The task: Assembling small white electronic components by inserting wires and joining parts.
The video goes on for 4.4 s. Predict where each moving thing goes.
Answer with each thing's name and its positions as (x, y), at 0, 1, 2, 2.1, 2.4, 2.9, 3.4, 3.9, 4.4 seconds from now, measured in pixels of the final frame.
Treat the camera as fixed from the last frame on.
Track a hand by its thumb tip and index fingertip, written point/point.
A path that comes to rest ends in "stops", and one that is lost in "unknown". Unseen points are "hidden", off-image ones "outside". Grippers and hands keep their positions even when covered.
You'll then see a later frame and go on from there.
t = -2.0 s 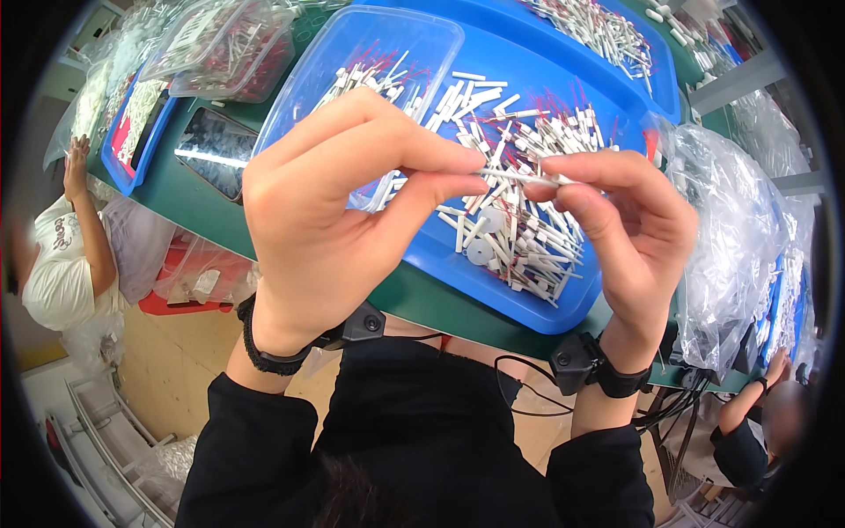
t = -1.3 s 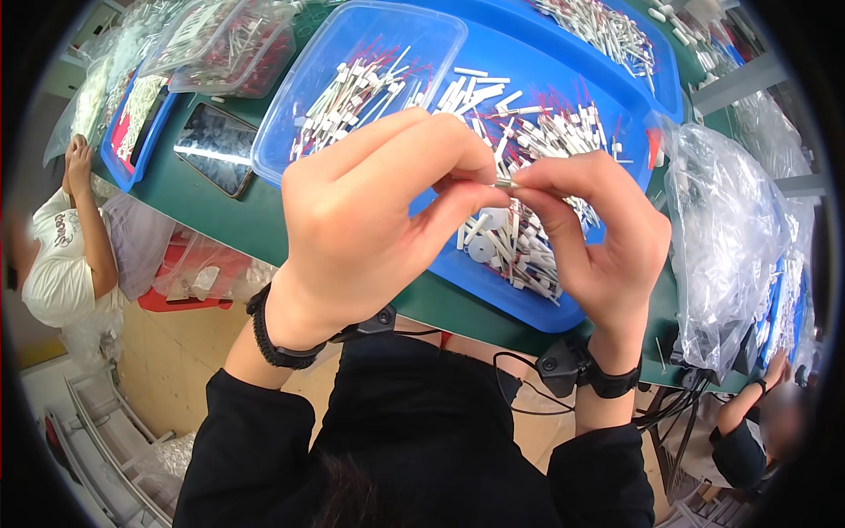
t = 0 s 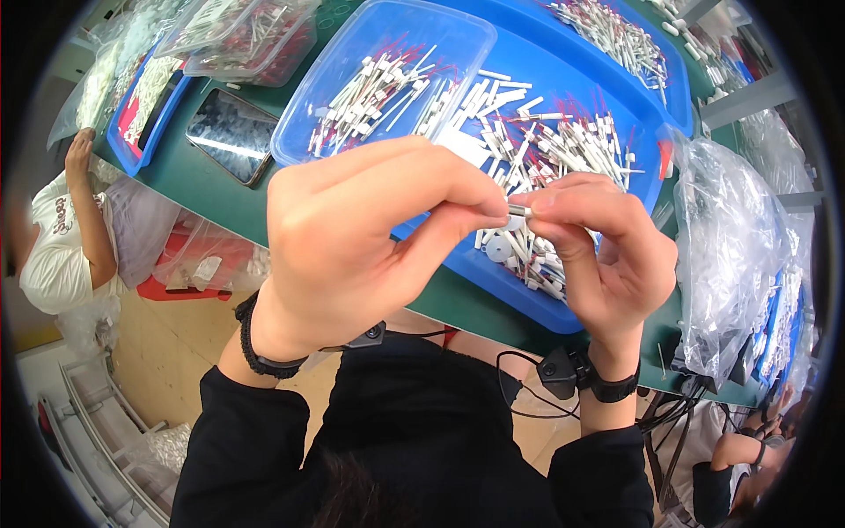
thin white rod with red wires: hidden hidden (365, 101) (362, 105) (429, 93) (484, 107) (508, 177) (511, 190) (541, 160)
short white sleeve tube: hidden hidden (461, 198) (460, 196) (521, 162) (550, 171) hidden hidden hidden
left hand: (460, 201)/(482, 192) (453, 213)/(483, 198) (403, 91)/(410, 80) (410, 91)/(419, 81) (432, 74)/(468, 79) (444, 92)/(468, 77) (474, 184)/(491, 163) (464, 186)/(486, 176) (434, 134)/(439, 95)
right hand: (526, 217)/(538, 205) (517, 221)/(521, 204) (481, 206)/(461, 189) (485, 201)/(463, 183) (525, 180)/(509, 142) (548, 189)/(537, 152) (542, 189)/(540, 172) (538, 198)/(546, 185) (548, 188)/(554, 139)

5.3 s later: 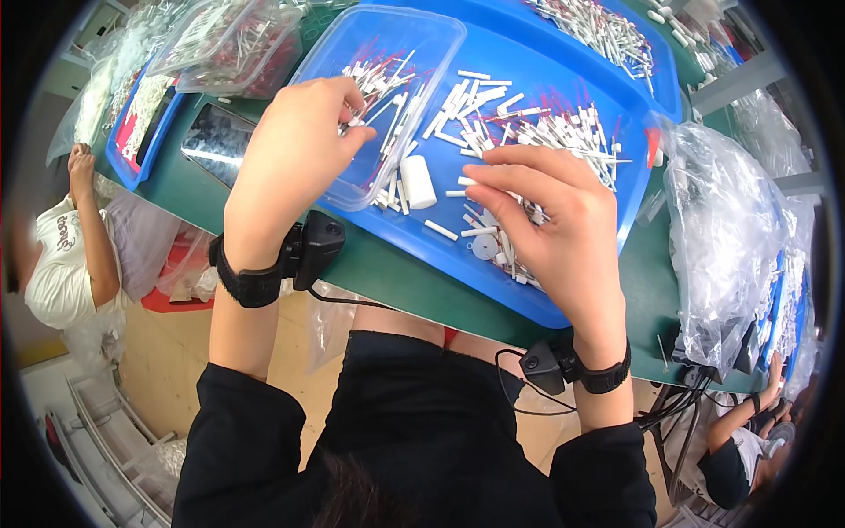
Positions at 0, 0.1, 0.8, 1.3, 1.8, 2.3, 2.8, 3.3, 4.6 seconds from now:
thin white rod with red wires: hidden hidden hidden hidden (360, 112) (437, 121) (477, 160) (502, 169) hidden
short white sleeve tube: (467, 181) (477, 172) (487, 168) (483, 171) (478, 174) (532, 164) (530, 171) (527, 172) hidden
left hand: (360, 130)/(346, 114) (354, 132)/(349, 111) (352, 130)/(347, 108) (356, 119)/(362, 101) (371, 119)/(361, 108) (464, 139)/(459, 115) (489, 183)/(501, 148) (452, 173)/(473, 152) (366, 131)/(357, 121)
right hand: (487, 191)/(481, 169) (494, 185)/(490, 165) (496, 180)/(500, 166) (493, 186)/(496, 169) (490, 187)/(493, 170) (529, 185)/(524, 158) (535, 182)/(533, 159) (529, 179)/(535, 164) (451, 232)/(447, 219)

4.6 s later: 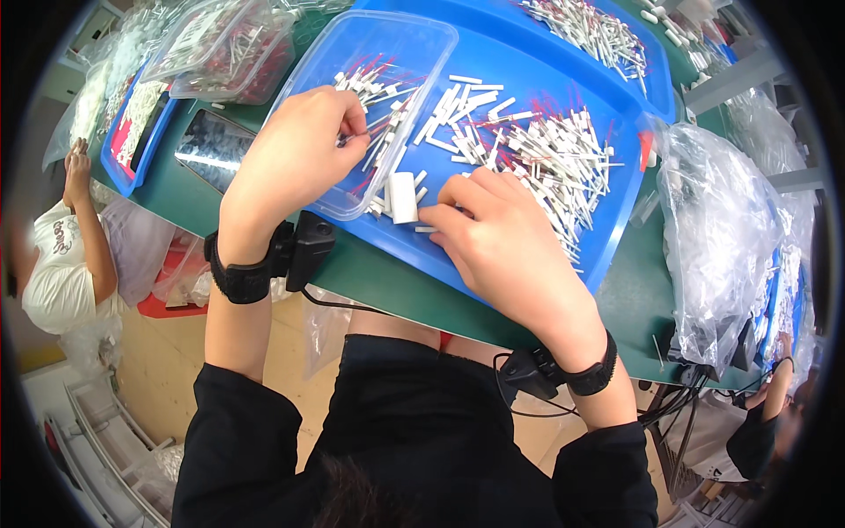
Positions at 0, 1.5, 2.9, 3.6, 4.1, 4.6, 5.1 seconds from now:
thin white rod with red wires: hidden hidden hidden (487, 151) (489, 163) (486, 194) (478, 213)
left hand: (361, 136)/(352, 126) (465, 188)/(477, 168) (346, 149)/(347, 133) (406, 151)/(431, 135) (423, 155)/(442, 143) (450, 185)/(457, 170) (444, 202)/(457, 189)
right hand: (445, 236)/(441, 223) (512, 191)/(524, 168) (461, 220)/(459, 212) (554, 169)/(541, 142) (541, 180)/(534, 156) (511, 194)/(517, 179) (492, 228)/(503, 201)

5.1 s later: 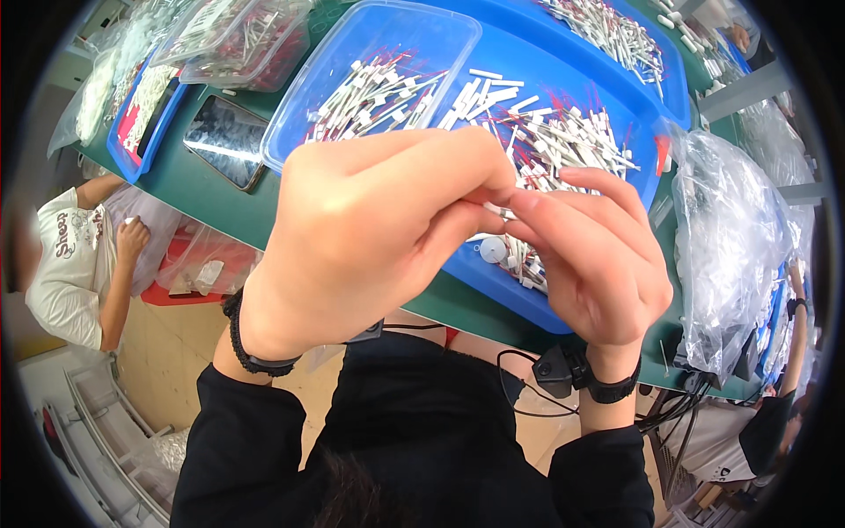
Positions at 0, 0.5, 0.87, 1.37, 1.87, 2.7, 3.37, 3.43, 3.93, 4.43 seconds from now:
thin white rod with red wires: (499, 210) (489, 192) hidden hidden hidden hidden hidden hidden hidden hidden
thin white rod with red wires: hidden hidden hidden (356, 102) (389, 83) (441, 116) (491, 147) (509, 135) (509, 180) (509, 196)
short white sleeve tube: hidden hidden hidden hidden (486, 172) (541, 175) (543, 171) (554, 162) hidden hidden
left hand: (463, 197)/(479, 184) (453, 186)/(466, 160) (372, 127)/(369, 117) (377, 111)/(363, 102) (408, 99)/(399, 71) (464, 128)/(450, 102) (501, 159)/(492, 113) (496, 155)/(494, 108) (468, 177)/(494, 160) (456, 184)/(480, 146)
right hand: (511, 226)/(527, 199) (506, 210)/(519, 194) (527, 175)/(539, 158) (481, 228)/(479, 209) (501, 200)/(504, 181) (536, 193)/(531, 158) (543, 184)/(541, 165) (552, 179)/(552, 160) (538, 189)/(536, 169) (529, 188)/(541, 153)

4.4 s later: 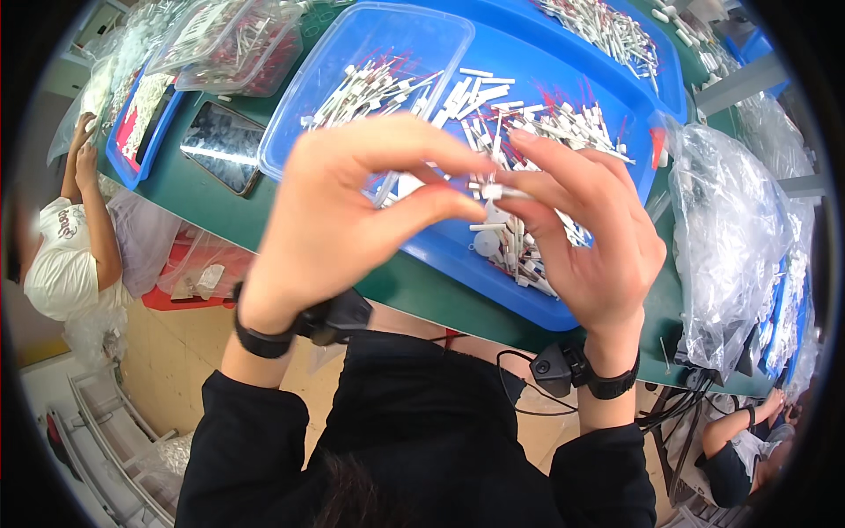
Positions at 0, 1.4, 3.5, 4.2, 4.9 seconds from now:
thin white rod with red wires: hidden (408, 69) (474, 151) (485, 160) (476, 152)
left hand: (444, 182)/(468, 143) (367, 96)/(369, 91) (408, 150)/(420, 144) (420, 154)/(433, 150) (424, 149)/(444, 135)
right hand: (519, 185)/(530, 148) (439, 211)/(439, 195) (535, 171)/(520, 139) (539, 180)/(529, 151) (527, 163)/(537, 145)

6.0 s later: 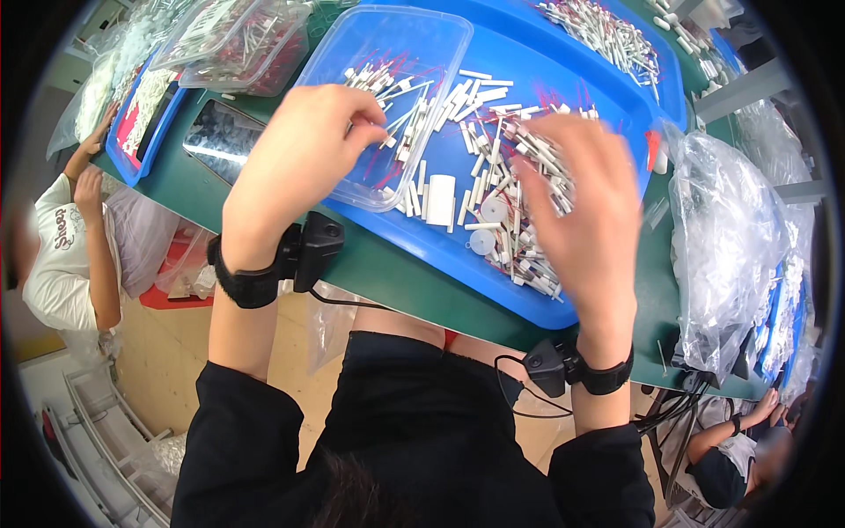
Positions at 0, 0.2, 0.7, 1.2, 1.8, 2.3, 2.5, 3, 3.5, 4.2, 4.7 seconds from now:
thin white rod with red wires: hidden hidden (386, 65) (498, 137) (494, 174) (487, 187) (490, 193) (483, 190) hidden hidden hidden
short white sleeve tube: hidden (453, 214) (458, 184) (572, 145) hidden hidden hidden hidden hidden hidden hidden
thin white rod with red wires: hidden hidden hidden hidden hidden hidden hidden hidden hidden (379, 93) (485, 154)
left hand: (374, 132)/(374, 117) (387, 134)/(378, 124) (372, 88)/(375, 78) (441, 134)/(468, 120) (472, 175)/(471, 161) (468, 183)/(467, 169) (463, 188)/(465, 172) (458, 191)/(459, 170) (374, 135)/(369, 122) (379, 98)/(371, 84) (431, 159)/(446, 140)
right hand: (539, 154)/(553, 128) (477, 222)/(466, 192) (480, 199)/(488, 183) (573, 161)/(554, 124) (515, 180)/(524, 168) (509, 187)/(513, 177) (505, 200)/(513, 183) (505, 201)/(506, 185) (505, 176)/(510, 148) (460, 216)/(454, 207) (560, 175)/(546, 150)

